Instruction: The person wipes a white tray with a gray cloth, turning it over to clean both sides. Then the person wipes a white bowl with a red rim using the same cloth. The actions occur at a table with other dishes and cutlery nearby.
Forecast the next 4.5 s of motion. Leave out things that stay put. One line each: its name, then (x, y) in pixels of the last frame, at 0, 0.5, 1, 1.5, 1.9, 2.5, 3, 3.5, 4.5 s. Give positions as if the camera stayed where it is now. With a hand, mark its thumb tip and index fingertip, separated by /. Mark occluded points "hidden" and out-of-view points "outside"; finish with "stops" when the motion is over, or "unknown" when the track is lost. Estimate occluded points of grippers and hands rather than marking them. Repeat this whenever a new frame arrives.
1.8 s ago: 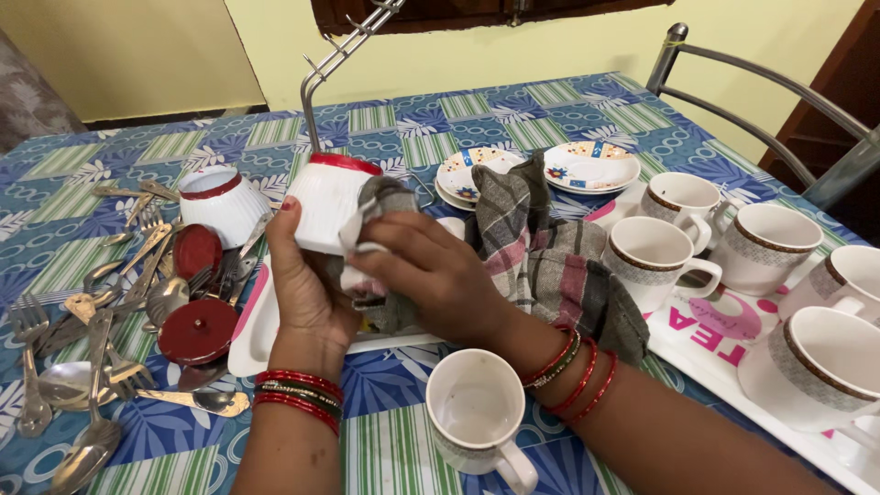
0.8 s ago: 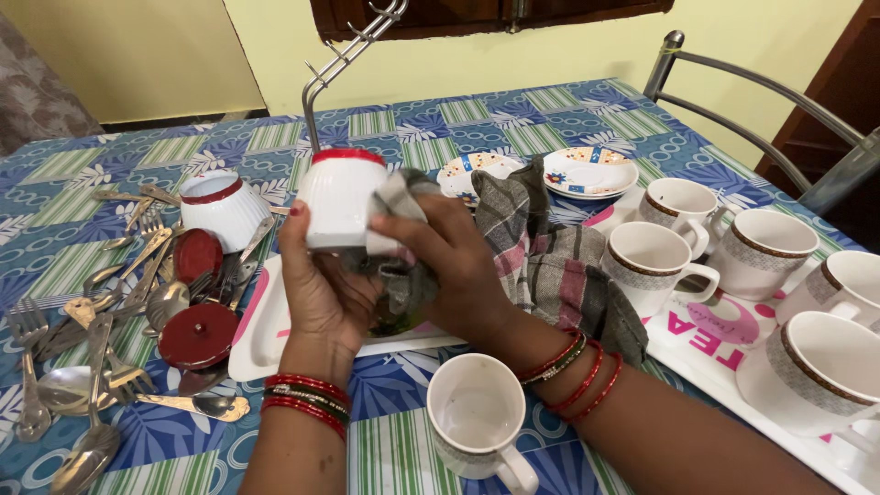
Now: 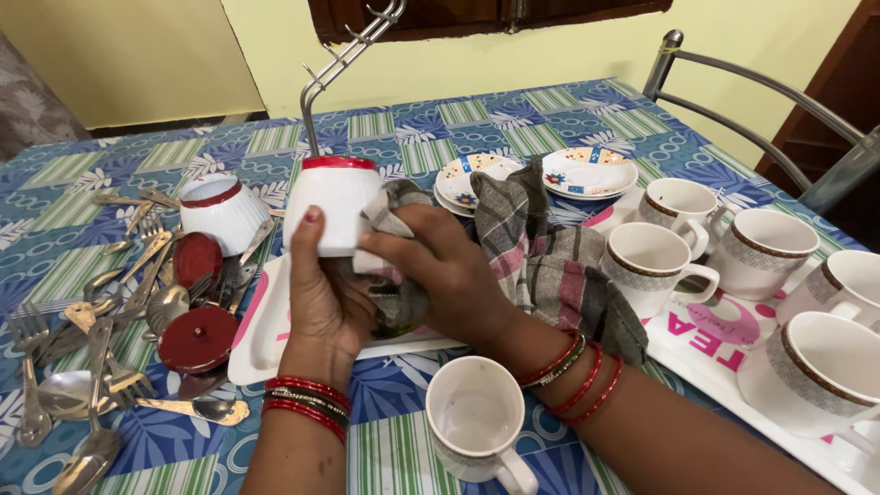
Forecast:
white ribbed bowl with red rim: (335, 205) (336, 205) (335, 207) (341, 207) (348, 208) (365, 216) (363, 223) (364, 227) (362, 230)
gray and pink plaid cloth: (390, 247) (398, 254) (403, 255) (404, 256) (407, 258) (416, 254) (413, 245) (414, 244) (398, 253)
left hand: (300, 206)/(351, 195) (277, 213)/(340, 192) (275, 210)/(345, 185) (276, 210)/(346, 185) (289, 208)/(353, 188) (334, 212)/(372, 207) (323, 202)/(381, 208) (325, 208)/(381, 214) (320, 201)/(376, 208)
right hand: (387, 271)/(364, 232) (379, 276)/(377, 209) (377, 278)/(381, 201) (376, 278)/(380, 201) (383, 286)/(388, 189) (390, 280)/(395, 182) (386, 270)/(395, 178) (385, 264)/(398, 180) (381, 266)/(399, 185)

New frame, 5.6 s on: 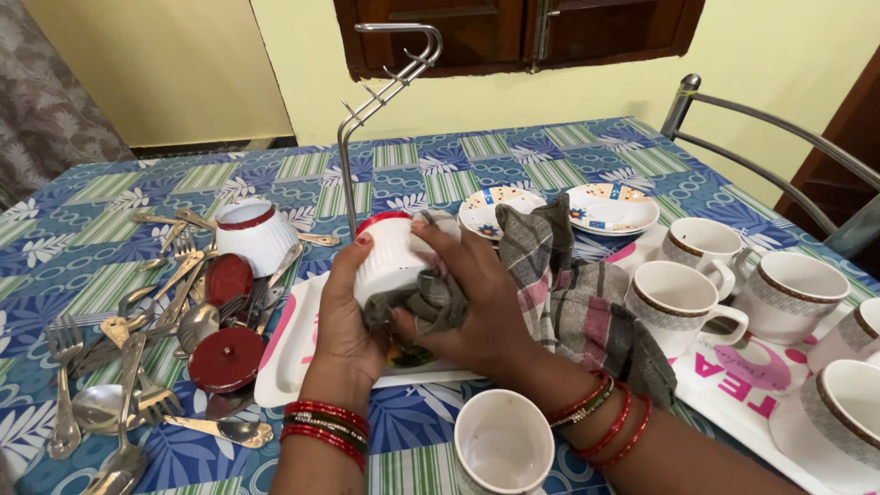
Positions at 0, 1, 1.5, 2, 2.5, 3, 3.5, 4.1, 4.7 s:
gray and pink plaid cloth: (430, 297) (452, 267) (449, 287) (448, 297) (454, 294) (462, 279) (453, 282) (460, 288) (465, 266)
left hand: (362, 238)/(402, 231) (358, 235)/(401, 229) (349, 238)/(392, 228) (343, 235)/(394, 227) (362, 236)/(394, 234) (351, 236)/(394, 226) (341, 236)/(385, 221) (362, 239)/(397, 236) (406, 259)/(373, 234)
right hand: (402, 315)/(422, 227) (413, 288)/(431, 221) (420, 303)/(431, 214) (426, 309)/(433, 229) (429, 305)/(431, 227) (432, 292)/(434, 221) (431, 296)/(435, 218) (438, 303)/(425, 226) (440, 272)/(427, 219)

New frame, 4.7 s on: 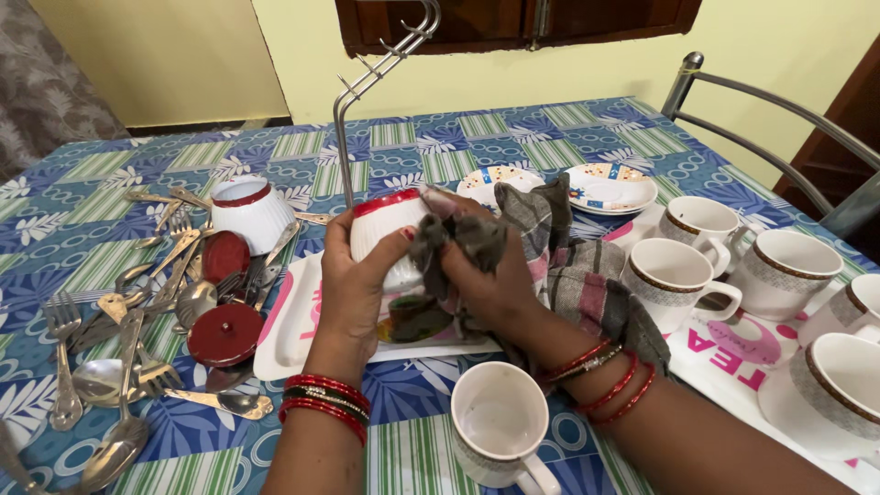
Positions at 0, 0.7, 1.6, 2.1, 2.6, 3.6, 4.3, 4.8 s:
white ribbed bowl with red rim: (385, 231) (386, 236) (388, 223) (378, 231) (380, 228) (392, 260) (386, 252) (386, 239)
gray and pink plaid cloth: (462, 242) (462, 243) (432, 273) (435, 271) (459, 257) (466, 234) (456, 232) (448, 236)
left hand: (403, 235)/(369, 210) (398, 239)/(374, 210) (357, 215)/(397, 200) (333, 214)/(379, 196) (338, 214)/(378, 198) (368, 227)/(391, 222) (367, 223)/(369, 209) (366, 207)/(396, 196)
right hand: (436, 248)/(424, 194) (440, 245)/(431, 193) (407, 295)/(433, 189) (427, 288)/(431, 195) (431, 275)/(440, 201) (440, 230)/(438, 212) (432, 219)/(437, 212) (428, 238)/(440, 216)

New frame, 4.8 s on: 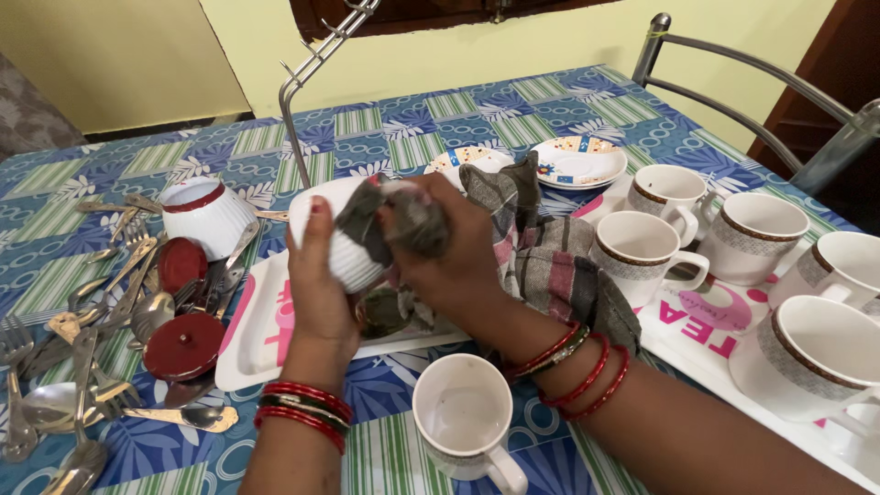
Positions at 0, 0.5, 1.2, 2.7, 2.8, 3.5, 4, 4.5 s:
white ribbed bowl with red rim: (340, 231) (347, 216) (334, 227) (334, 218) (338, 213) (347, 206) stops
gray and pink plaid cloth: (403, 223) (414, 210) (385, 249) (384, 261) (395, 243) (402, 241) (403, 240) (394, 252)
left hand: (312, 199)/(347, 184) (316, 196)/(362, 193) (284, 198)/(348, 207) (303, 204)/(347, 218) (307, 206)/(337, 203) (329, 208)/(348, 207) (339, 208)/(353, 210) (325, 205)/(352, 219)
right hand: (380, 227)/(393, 202) (381, 216)/(397, 188) (373, 261)/(383, 215) (381, 292)/(381, 229) (381, 278)/(390, 216) (381, 269)/(396, 217) (384, 270)/(397, 215) (381, 285)/(391, 223)

